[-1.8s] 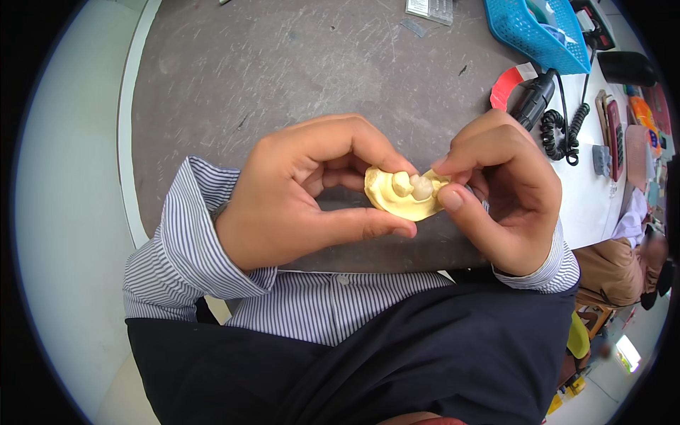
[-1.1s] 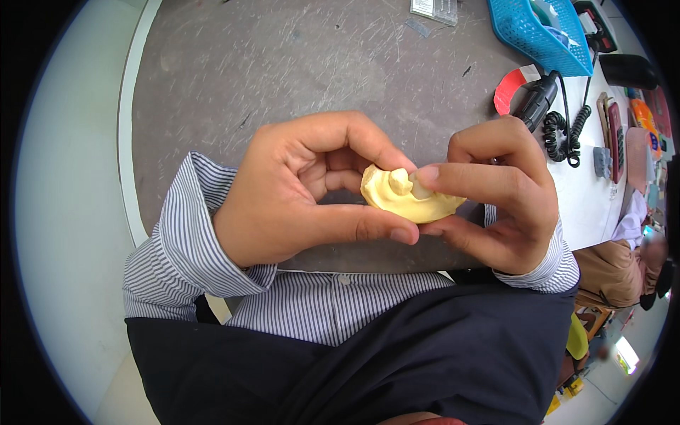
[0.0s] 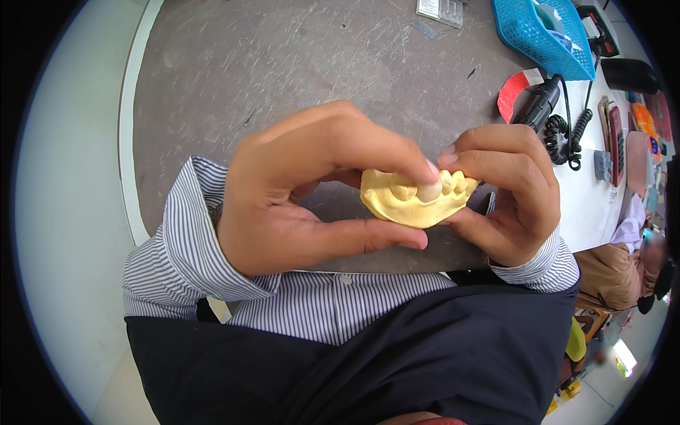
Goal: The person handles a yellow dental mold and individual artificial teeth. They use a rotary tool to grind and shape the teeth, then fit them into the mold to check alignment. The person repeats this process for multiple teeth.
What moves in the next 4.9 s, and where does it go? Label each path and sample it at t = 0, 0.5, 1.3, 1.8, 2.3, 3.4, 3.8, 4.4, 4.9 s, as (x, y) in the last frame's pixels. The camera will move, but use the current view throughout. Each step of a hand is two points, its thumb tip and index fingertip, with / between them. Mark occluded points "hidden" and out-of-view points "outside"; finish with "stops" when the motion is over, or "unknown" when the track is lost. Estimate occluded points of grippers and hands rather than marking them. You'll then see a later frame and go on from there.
yellow dental mold: (419, 199) (420, 204) (436, 192) (439, 193) (430, 186) (427, 194) (424, 198) (416, 184) (423, 203)
white artificial tooth: (429, 190) (430, 203) (418, 206) (416, 213) (417, 199) (433, 183) (427, 197) (410, 198) (411, 222)
left hand: (395, 252)/(417, 162) (394, 247)/(415, 179) (396, 223)/(413, 183) (392, 228)/(417, 197) (389, 216)/(410, 179) (402, 234)/(427, 172) (399, 237)/(419, 172) (410, 229)/(428, 132) (405, 237)/(425, 170)
right hand: (438, 220)/(456, 160) (439, 215)/(458, 173) (440, 201)/(454, 180) (443, 210)/(450, 189) (437, 208)/(448, 171) (443, 224)/(456, 173) (439, 236)/(457, 175) (434, 216)/(450, 185) (443, 214)/(445, 218)

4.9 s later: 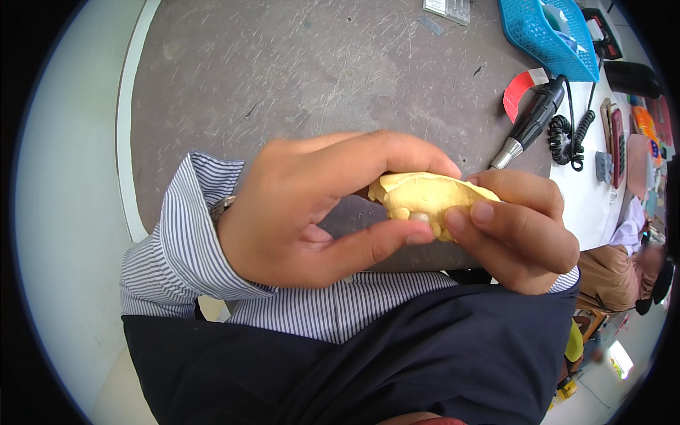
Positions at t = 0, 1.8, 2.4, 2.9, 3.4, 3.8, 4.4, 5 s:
yellow dental mold: (431, 200) (435, 193) (431, 172) (426, 178) (425, 175) (436, 185) (438, 184) (432, 188)
white artificial tooth: (419, 219) (440, 177) (435, 157) (419, 170) (425, 169) (444, 172) (447, 173) (428, 186)
left hand: (414, 234)/(434, 166) (399, 215)/(440, 159) (401, 192)/(422, 122) (397, 191)/(417, 158) (403, 201)/(426, 140) (393, 225)/(430, 152) (412, 214)/(437, 149) (398, 200)/(424, 166)
right hand: (450, 211)/(454, 215) (464, 231)/(476, 171) (472, 194)/(476, 154) (447, 203)/(456, 159) (455, 194)/(459, 160) (477, 197)/(468, 160) (474, 200)/(473, 158) (453, 218)/(465, 174)

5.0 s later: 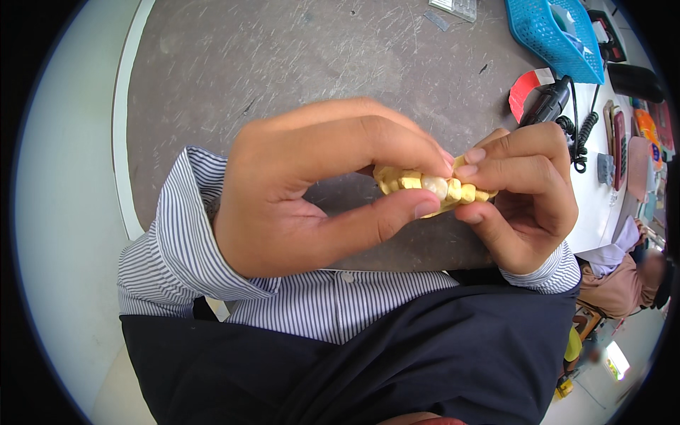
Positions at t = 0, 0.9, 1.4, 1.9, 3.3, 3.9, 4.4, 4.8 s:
yellow dental mold: (439, 189) (440, 188) (449, 182) (440, 179) (439, 178) (434, 177) (437, 170) (436, 164)
white artificial tooth: (435, 187) (426, 190) (427, 197) (434, 188) (428, 179) (419, 182) (421, 162) (404, 104)
left hand: (403, 200)/(431, 166) (408, 209)/(427, 180) (407, 207)/(430, 183) (408, 210)/(433, 166) (417, 200)/(429, 162) (407, 203)/(425, 165) (407, 211)/(424, 146) (368, 95)/(408, 98)
right hand: (459, 221)/(472, 175) (455, 208)/(461, 172) (452, 211)/(463, 179) (461, 210)/(475, 171) (457, 198)/(464, 166) (450, 196)/(456, 166) (461, 192)/(469, 159) (464, 187)/(474, 152)

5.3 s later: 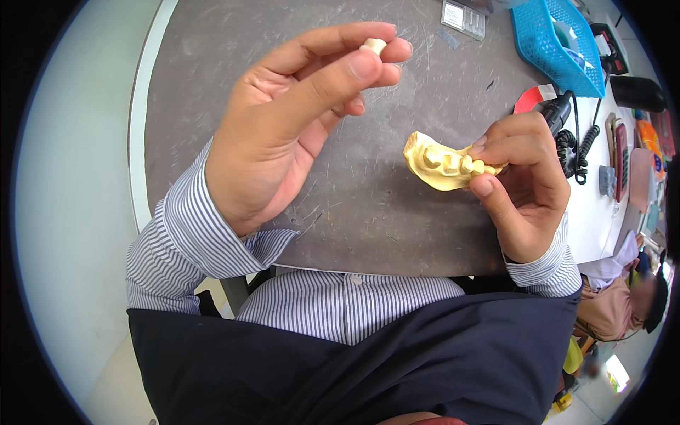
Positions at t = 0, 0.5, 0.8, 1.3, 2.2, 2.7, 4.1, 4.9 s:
yellow dental mold: (447, 164) (448, 163) (447, 164) (439, 170) (445, 174) (449, 179) (447, 178) (430, 178)
white artificial tooth: (373, 48) (394, 82) (407, 101) (438, 168) (450, 165) (456, 170) (453, 165) (424, 185)
left hand: (363, 52)/(378, 23) (381, 116)/(403, 60) (383, 132)/(411, 82) (418, 194)/(441, 155) (416, 215)/(448, 147) (409, 202)/(447, 158) (418, 199)/(446, 150) (417, 196)/(442, 152)
right hand: (475, 183)/(481, 158) (470, 181)/(481, 158) (471, 179)/(478, 159) (461, 194)/(466, 163) (474, 191)/(478, 160) (488, 181)/(478, 156) (484, 177)/(474, 155) (456, 209)/(465, 185)

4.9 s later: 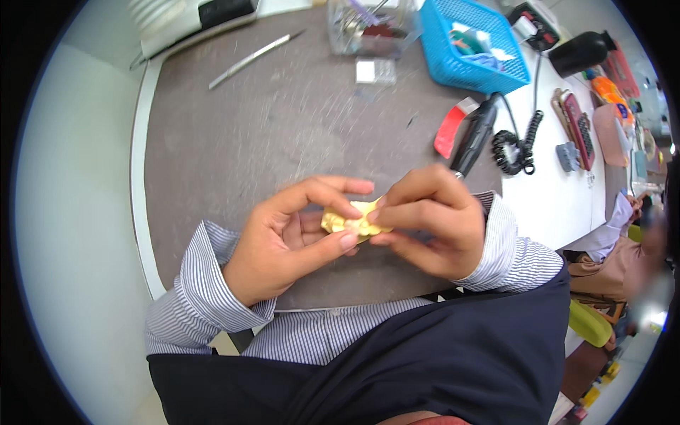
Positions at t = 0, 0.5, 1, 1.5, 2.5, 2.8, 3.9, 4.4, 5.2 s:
yellow dental mold: (355, 220) (336, 217) (334, 215) (338, 209) (348, 221) (351, 225) (363, 212) (363, 214) (366, 219)
white artificial tooth: (352, 226) hidden hidden hidden (329, 220) (335, 217) (360, 206) (359, 207) (356, 227)
left hand: (347, 236)/(360, 198) (337, 231)/(340, 192) (332, 229)/(338, 192) (338, 227)/(338, 173) (329, 229)/(333, 207) (326, 229)/(333, 209) (351, 239)/(359, 199) (349, 237)/(354, 187) (348, 239)/(356, 216)
right hand: (387, 238)/(382, 218) (369, 245)/(366, 231) (366, 248)/(364, 232) (368, 241)/(367, 228) (366, 239)/(371, 225) (369, 243)/(373, 227) (387, 207)/(380, 198) (386, 218)/(383, 201) (383, 232)/(379, 217)

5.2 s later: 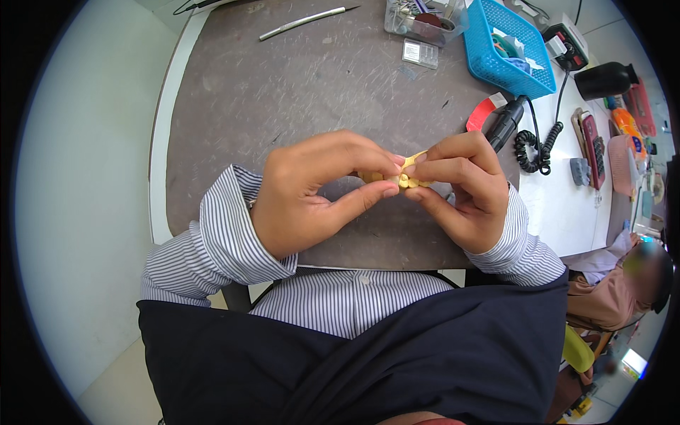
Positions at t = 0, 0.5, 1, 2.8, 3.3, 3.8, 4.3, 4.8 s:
yellow dental mold: (404, 174) (397, 178) (401, 179) (398, 176) (396, 177) (401, 149) (406, 139) (406, 139)
white artificial tooth: (393, 180) (394, 183) (392, 184) (387, 169) (385, 155) (367, 113) (377, 124) (378, 138)
black rotary tool: (505, 125) (505, 125) (505, 125) (505, 125) (505, 125) (505, 125) (495, 142) (503, 147)
left hand: (383, 190)/(395, 169) (391, 196)/(401, 163) (384, 200)/(397, 173) (386, 182)/(392, 165) (377, 159)/(383, 153) (358, 115)/(372, 108) (361, 127)/(384, 98) (367, 145)/(386, 116)
right hand: (416, 191)/(416, 173) (417, 196)/(420, 178) (415, 198)/(418, 177) (414, 176)/(413, 161) (412, 181)/(411, 166) (418, 161)/(420, 148) (481, 142)/(516, 140) (499, 149)/(512, 120)

